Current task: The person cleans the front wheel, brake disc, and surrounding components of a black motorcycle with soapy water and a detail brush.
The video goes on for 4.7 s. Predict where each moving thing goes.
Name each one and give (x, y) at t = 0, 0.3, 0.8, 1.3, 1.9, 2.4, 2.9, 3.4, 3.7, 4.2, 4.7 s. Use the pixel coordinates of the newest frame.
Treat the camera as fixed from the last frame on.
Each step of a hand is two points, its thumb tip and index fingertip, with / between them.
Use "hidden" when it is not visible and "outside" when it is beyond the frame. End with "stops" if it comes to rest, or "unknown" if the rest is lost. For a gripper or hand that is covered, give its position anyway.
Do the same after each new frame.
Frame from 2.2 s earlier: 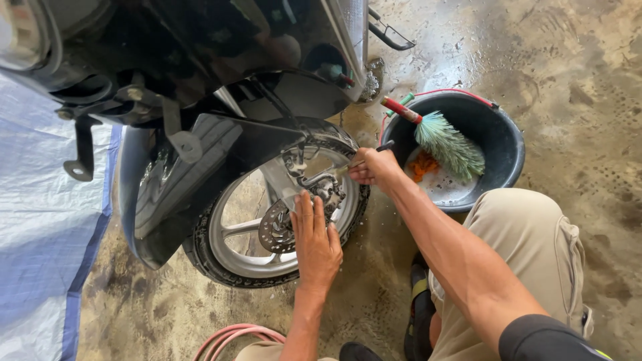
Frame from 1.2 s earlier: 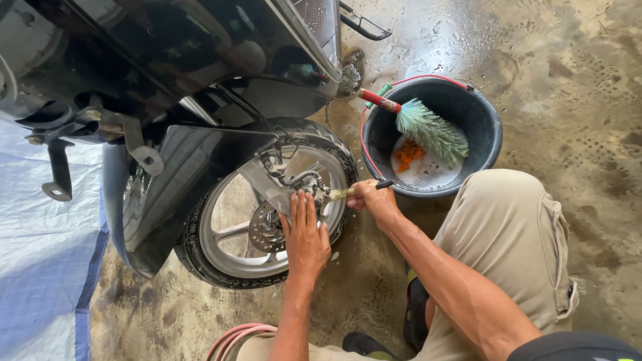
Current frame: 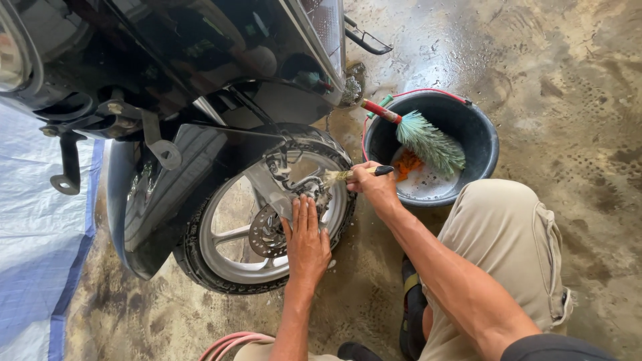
small detail brush with black-tipped wooden handle: (357, 174) (355, 178) (365, 199) (352, 223) (348, 219) (340, 217) (326, 217) (326, 210) (315, 211) (320, 200) (319, 198)
left hand: (323, 230)/(312, 199) (325, 231)/(312, 199) (326, 229)/(314, 197) (329, 230)/(317, 198) (313, 238)/(296, 211) (318, 234)/(297, 209) (323, 231)/(298, 207) (320, 230)/(299, 206) (319, 229)/(297, 207) (319, 229)/(298, 206) (323, 226)/(301, 203)
right hand: (355, 172)/(351, 169) (350, 175)/(348, 174) (363, 197)/(359, 195) (346, 223)/(340, 213) (343, 221)/(338, 214) (334, 220)/(328, 216) (322, 221)/(315, 217) (319, 213)/(313, 208) (310, 214)/(305, 213) (321, 205)/(312, 200) (317, 200)/(307, 198)

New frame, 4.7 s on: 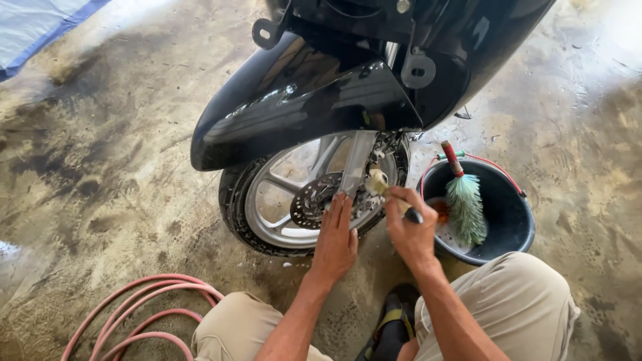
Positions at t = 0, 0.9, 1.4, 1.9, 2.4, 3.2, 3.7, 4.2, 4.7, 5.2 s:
small detail brush with black-tipped wooden handle: (394, 198) (367, 227) (379, 226) (363, 239) (364, 238) (368, 238) (368, 236) (362, 226) (376, 186) (387, 179)
left hand: (352, 225)/(349, 195) (342, 222)/(337, 193) (339, 223)/(335, 195) (335, 224)/(333, 199) (336, 224)/(333, 200) (333, 226)/(325, 201) (331, 228)/(327, 202) (337, 223)/(334, 195) (344, 223)/(342, 196) (346, 223)/(343, 196)
right hand: (389, 198)/(383, 192) (365, 237)/(359, 227) (374, 229)/(369, 223) (359, 242)/(355, 238) (361, 243)/(357, 238) (366, 239)/(363, 231) (365, 235)/(363, 228) (357, 231)/(351, 225) (374, 187)/(363, 185) (379, 182)/(373, 181)

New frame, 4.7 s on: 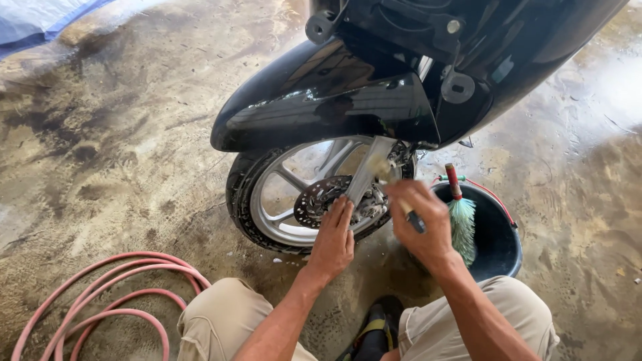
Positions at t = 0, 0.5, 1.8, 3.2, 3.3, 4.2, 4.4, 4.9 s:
small detail brush with black-tipped wooden handle: (396, 195) (408, 189) (394, 208) (483, 123) (482, 120) (445, 155) (432, 167) (451, 174)
left hand: (349, 227)/(352, 200) (351, 228)/(352, 201) (351, 226)/(352, 198) (380, 178)/(376, 142) (382, 176)/(376, 140) (376, 166)/(366, 131) stops
right hand: (393, 195)/(384, 192) (399, 191)/(394, 189) (390, 214)/(384, 208) (475, 126)/(473, 120) (477, 119)/(473, 111) (436, 151)/(439, 141) (424, 167)/(425, 157) (443, 172)/(442, 160)

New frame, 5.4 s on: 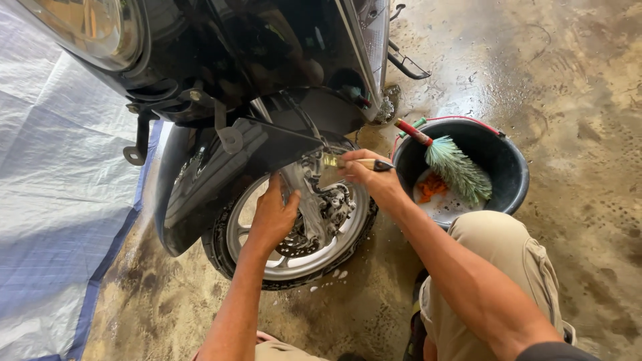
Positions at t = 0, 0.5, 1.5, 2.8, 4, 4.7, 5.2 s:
small detail brush with black-tipped wooden handle: (356, 162) (358, 167) (333, 186) (336, 228) (343, 230) (334, 245) (328, 253)
left hand: (298, 194)/(283, 169) (299, 200)/(281, 172) (309, 212)/(292, 184) (307, 221)/(304, 196) (318, 238)/(305, 200) (296, 201)/(303, 173) (299, 199)/(303, 172)
right hand: (346, 163)/(343, 155) (351, 170)/(348, 161) (331, 187)/(323, 187) (334, 230)/(327, 231) (340, 233)/(332, 230) (330, 249)/(320, 248) (327, 259)/(316, 258)

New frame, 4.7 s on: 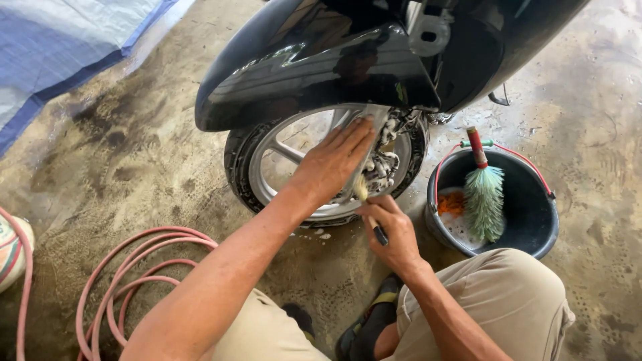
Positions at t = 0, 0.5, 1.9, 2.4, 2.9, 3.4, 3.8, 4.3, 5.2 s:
small detail brush with black-tipped wooden handle: (372, 215) (357, 219) (373, 212) (390, 208) (410, 193) (411, 194) (409, 179) (420, 166) (392, 157)
left hand: (348, 153)/(376, 129) (350, 153)/(371, 128) (351, 156)/(366, 131) (347, 158)/(365, 131) (346, 160)/(367, 131) (343, 162)/(368, 132) (343, 164)/(370, 133) (343, 164)/(368, 133) (340, 176)/(361, 138)
right hand: (366, 217)/(357, 211) (353, 224)/(342, 218) (370, 219)/(363, 214) (388, 214)/(376, 211) (404, 196)/(395, 192) (408, 198)/(401, 190) (397, 175)/(389, 171) (410, 164)/(404, 160) (390, 156)/(375, 151)

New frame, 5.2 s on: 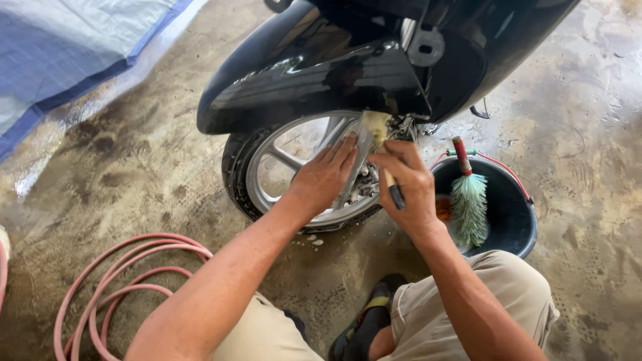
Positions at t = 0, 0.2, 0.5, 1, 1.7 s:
small detail brush with black-tipped wooden handle: (385, 162) (351, 209) (384, 165) (387, 176) (379, 216)
left hand: (333, 182)/(354, 145) (320, 174)/(325, 146) (316, 176)/(323, 152) (315, 192)/(329, 161) (324, 200)/(343, 164)
right hand: (384, 161)/(370, 157) (354, 218)/(345, 210) (381, 165)/(369, 159) (382, 178)/(371, 174) (379, 219)/(367, 217)

